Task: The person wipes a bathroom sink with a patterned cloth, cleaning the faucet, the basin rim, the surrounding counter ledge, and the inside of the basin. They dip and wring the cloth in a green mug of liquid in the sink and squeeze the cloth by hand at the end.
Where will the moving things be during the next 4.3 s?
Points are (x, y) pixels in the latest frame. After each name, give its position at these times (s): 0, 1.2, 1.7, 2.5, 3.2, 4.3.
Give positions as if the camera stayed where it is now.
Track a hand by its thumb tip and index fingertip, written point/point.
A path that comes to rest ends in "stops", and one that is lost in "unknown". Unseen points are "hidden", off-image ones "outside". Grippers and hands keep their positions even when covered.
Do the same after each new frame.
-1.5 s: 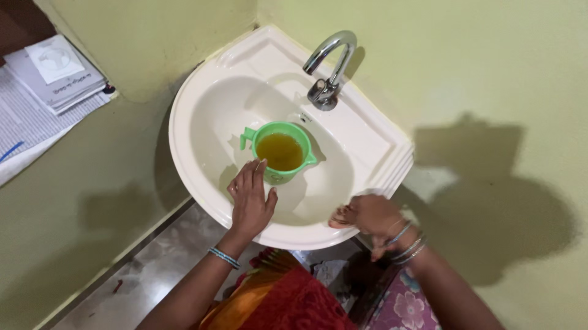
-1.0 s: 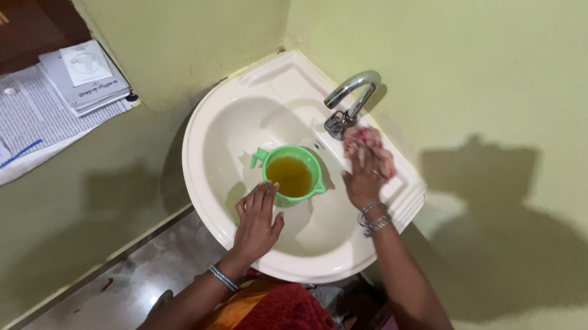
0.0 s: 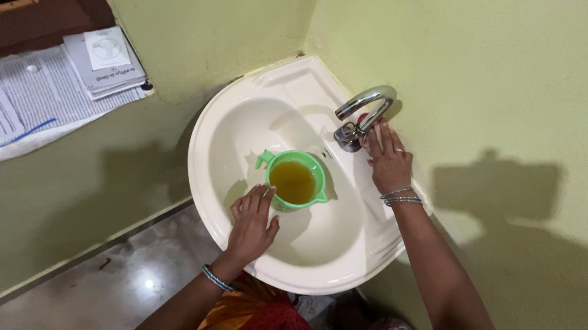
pink and red patterned cloth: (366, 124) (337, 231) (391, 164) (381, 195) (417, 232) (374, 232)
left hand: (276, 217)/(272, 185) (292, 244)/(302, 220) (255, 250)/(261, 228) (312, 268)/(317, 242) (380, 218)/(377, 217) (367, 264)/(373, 249)
right hand: (371, 161)/(372, 129) (358, 252)/(358, 243) (371, 169)/(395, 159) (386, 211)/(386, 202) (416, 249)/(437, 248) (382, 246)/(392, 240)

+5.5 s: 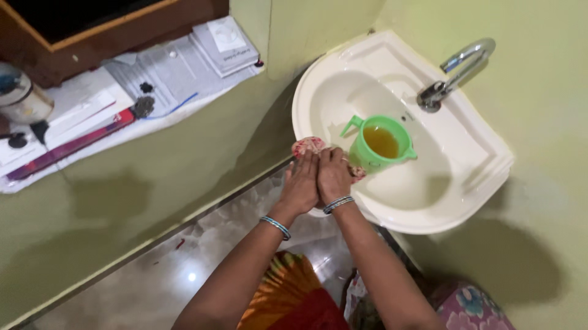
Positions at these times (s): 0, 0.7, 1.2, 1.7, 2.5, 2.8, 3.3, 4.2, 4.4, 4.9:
pink and red patterned cloth: (317, 151) (319, 81) (302, 98) (312, 157) (401, 209) (379, 188) (357, 29) (351, 73) (324, 88) (390, 74)
left hand: (318, 182)/(315, 150) (330, 115)/(316, 81) (305, 110)/(302, 93) (315, 181)/(309, 157) (371, 234)/(374, 228) (368, 196)/(376, 192) (341, 73)/(344, 46) (330, 137)/(314, 107) (329, 132)/(311, 102) (326, 128)/(308, 100)
right hand: (321, 161)/(324, 153) (318, 81)/(324, 69) (305, 101)/(303, 90) (318, 158)/(313, 150) (385, 222)/(385, 208) (386, 186)/(386, 173) (381, 26)/(380, 4) (339, 74)/(345, 70) (315, 92)/(321, 82) (385, 77)/(397, 60)

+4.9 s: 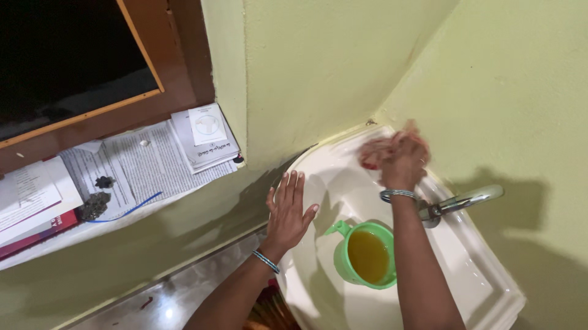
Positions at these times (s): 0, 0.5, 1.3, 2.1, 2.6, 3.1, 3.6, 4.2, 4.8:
pink and red patterned cloth: (388, 149) (376, 158) (390, 167) (332, 149) (386, 145) (390, 167) (385, 152) (325, 166) (344, 167)
left hand: (316, 205)/(300, 174) (316, 206)/(301, 175) (312, 207)/(297, 178) (304, 205)/(295, 175) (303, 204)/(294, 174) (304, 201)/(296, 170) (303, 206)/(295, 175) (305, 206)/(301, 174) (348, 192)/(347, 177)
right hand: (383, 152)/(396, 137) (358, 162)/(365, 146) (366, 155)/(377, 145) (333, 155)/(328, 151) (385, 149)/(392, 138) (385, 183)/(402, 165) (378, 149)/(383, 143) (318, 170)/(324, 159) (365, 169)/(368, 157)

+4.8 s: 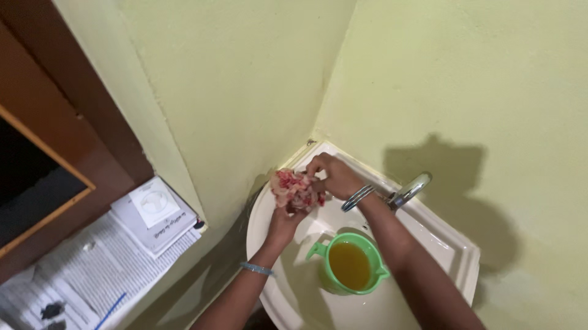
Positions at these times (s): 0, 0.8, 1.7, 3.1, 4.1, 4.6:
pink and red patterned cloth: (296, 190) (327, 170) (352, 192) (398, 183) (376, 195) (377, 186)
left hand: (307, 210)/(301, 196) (330, 200)/(323, 173) (344, 221)/(354, 211) (392, 178)/(393, 175) (361, 177)/(372, 180) (346, 186)/(355, 184)
right hand: (314, 186)/(313, 174) (382, 176)/(383, 173) (409, 229)/(407, 224) (398, 195)/(405, 159) (380, 195)/(390, 177) (375, 201)/(372, 190)

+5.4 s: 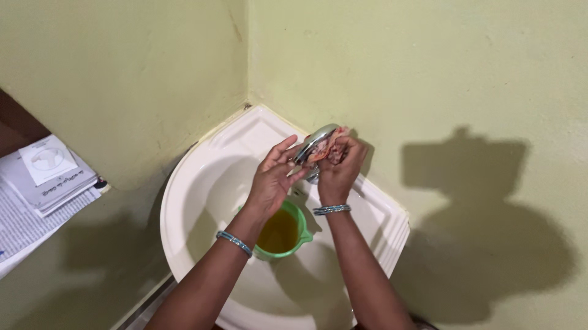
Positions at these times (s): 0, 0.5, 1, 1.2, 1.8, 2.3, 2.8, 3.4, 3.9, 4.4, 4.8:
pink and red patterned cloth: (328, 148) (317, 181) (321, 173) (321, 182) (376, 185) (358, 200) (352, 210) (346, 199) (349, 204) (349, 200) (346, 205)
left hand: (292, 163)/(296, 138) (277, 165)/(289, 165) (292, 190)/(295, 176) (294, 191)/(295, 177) (328, 202)/(329, 197) (311, 160)/(311, 152) (298, 175)/(298, 177) (295, 173)/(299, 174) (311, 137)/(316, 139) (313, 166)/(306, 160) (299, 179)/(301, 174)
right hand: (319, 150)/(339, 140) (340, 179)/(339, 158) (325, 190)/(321, 168) (326, 201)/(319, 184) (423, 150)/(424, 154) (319, 177)/(316, 157) (312, 190)/(319, 179) (341, 212)/(342, 201) (347, 161)/(338, 151) (337, 207)/(332, 181) (330, 202)/(328, 179)

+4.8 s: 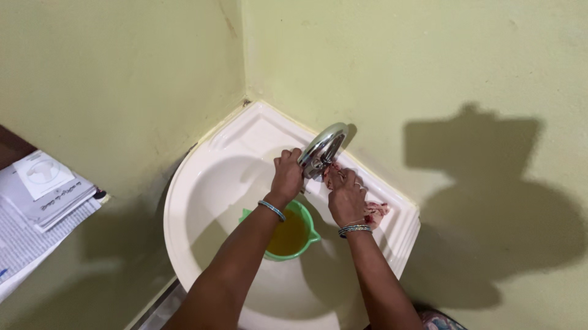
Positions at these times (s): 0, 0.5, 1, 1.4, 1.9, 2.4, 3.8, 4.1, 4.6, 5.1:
pink and red patterned cloth: (354, 195) (348, 189) (405, 139) (347, 152) (415, 106) (343, 150) (374, 192) (382, 240) (356, 188) (367, 210)
left hand: (305, 171)/(307, 166) (312, 181)/(306, 178) (302, 190)/(299, 170) (315, 217)/(315, 195) (340, 229)/(345, 209) (328, 227)/(332, 207) (343, 249)/(346, 220) (359, 256)/(364, 221) (335, 249)/(325, 211) (337, 259)/(332, 222)
right hand: (337, 193)/(335, 170) (337, 207)/(332, 183) (426, 129)/(428, 121) (356, 173)/(352, 147) (451, 93)/(455, 83) (353, 152)/(349, 142) (386, 205)/(386, 203) (402, 234)/(395, 219) (334, 199)/(354, 179) (382, 209)/(381, 192)

